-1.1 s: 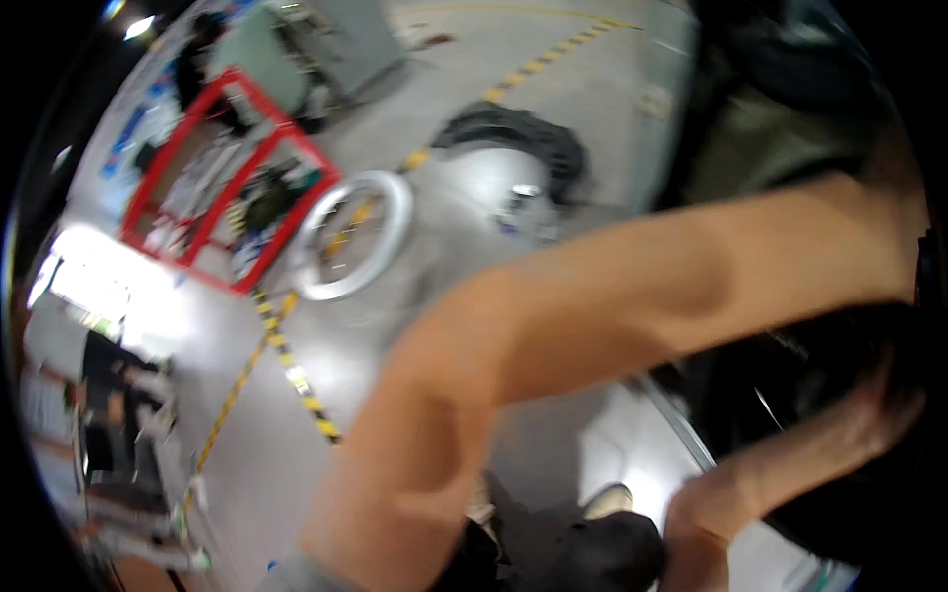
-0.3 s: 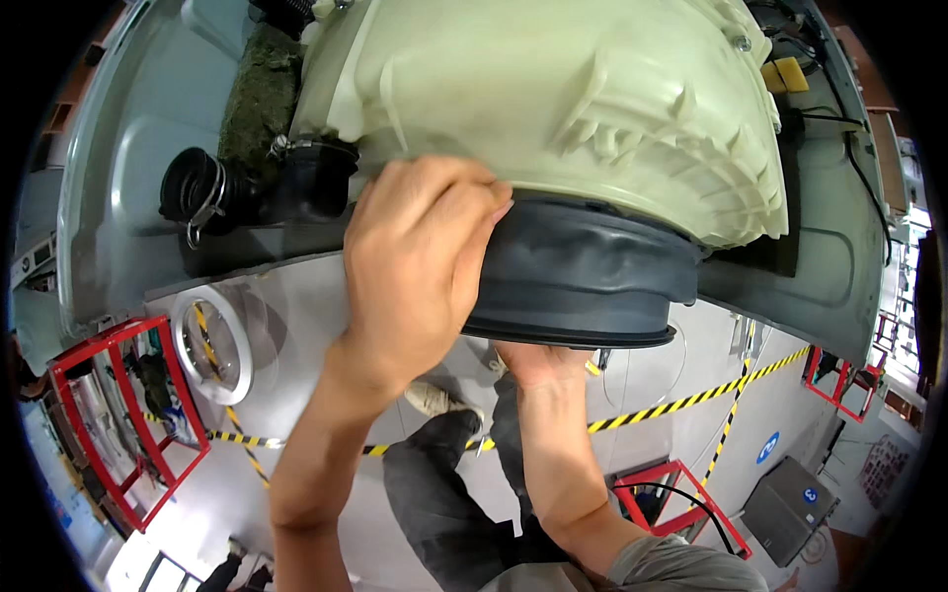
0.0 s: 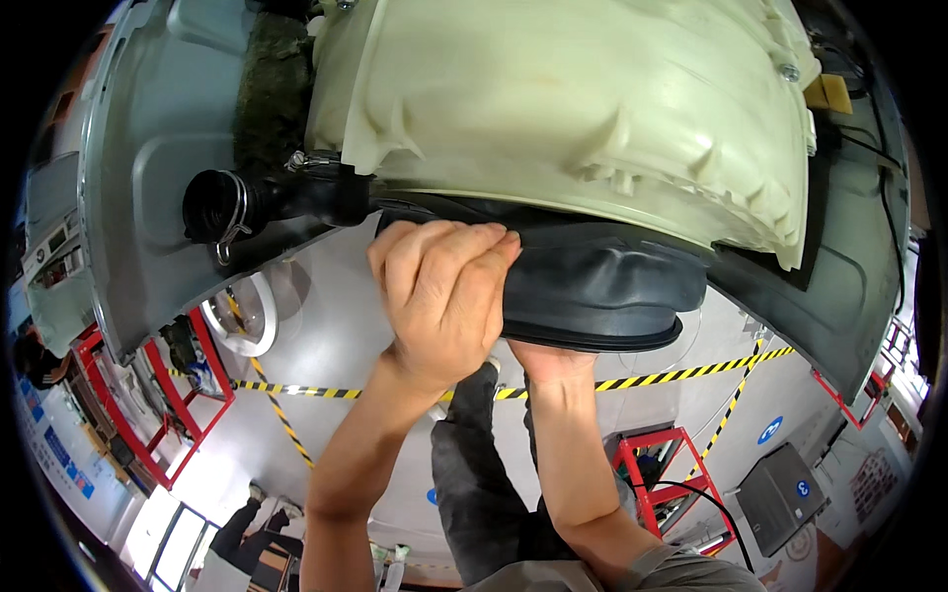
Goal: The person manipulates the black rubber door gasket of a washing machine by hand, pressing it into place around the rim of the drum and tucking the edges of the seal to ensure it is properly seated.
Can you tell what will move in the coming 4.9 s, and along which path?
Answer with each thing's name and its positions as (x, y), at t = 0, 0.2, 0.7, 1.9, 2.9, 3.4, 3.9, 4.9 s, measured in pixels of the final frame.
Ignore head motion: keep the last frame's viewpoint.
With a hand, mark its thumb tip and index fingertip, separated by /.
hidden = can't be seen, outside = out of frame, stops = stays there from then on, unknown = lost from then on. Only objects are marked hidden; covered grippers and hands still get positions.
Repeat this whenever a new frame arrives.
black rubber door gasket: (563, 284) (555, 289) (561, 297) (563, 300) (592, 288) (599, 273) (575, 264) (593, 278)
left hand: (508, 245)/(508, 247) (506, 256)/(507, 249) (525, 261)/(526, 241) (514, 233)/(528, 217) (528, 254)/(540, 252) (548, 213)/(556, 199) (525, 218)/(537, 183) (471, 205)/(473, 184)
right hand: (604, 261)/(563, 238) (596, 264)/(561, 245) (641, 252)/(621, 237) (559, 278)/(567, 266) (634, 269)/(643, 255) (644, 248)/(668, 219) (664, 221)/(681, 208) (681, 254)/(691, 242)

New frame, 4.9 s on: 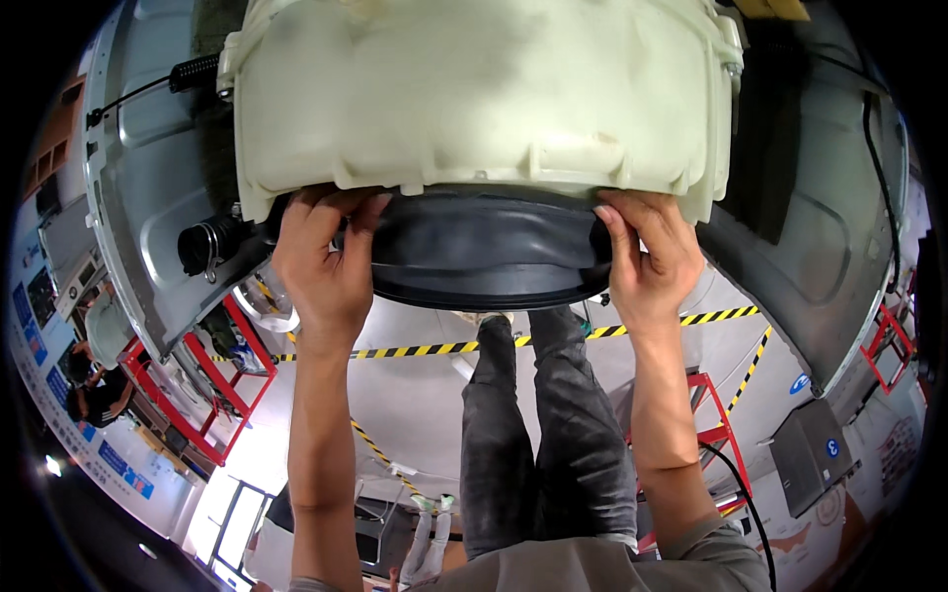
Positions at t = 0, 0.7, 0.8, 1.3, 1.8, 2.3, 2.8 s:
black rubber door gasket: (486, 247) (510, 254) (532, 237) (582, 248) (582, 229) (538, 227) (482, 214)
left hand: (370, 204)/(365, 189) (443, 255)/(429, 235) (519, 266)/(532, 236) (567, 201)/(593, 186) (567, 174)/(582, 175) (611, 262)/(638, 228) (615, 250)/(644, 200)
right hand: (600, 207)/(607, 195) (627, 223)/(639, 201) (626, 217)/(634, 196) (623, 203)/(634, 194) (632, 183)/(649, 180) (628, 199)/(628, 190) (621, 186)/(622, 178)

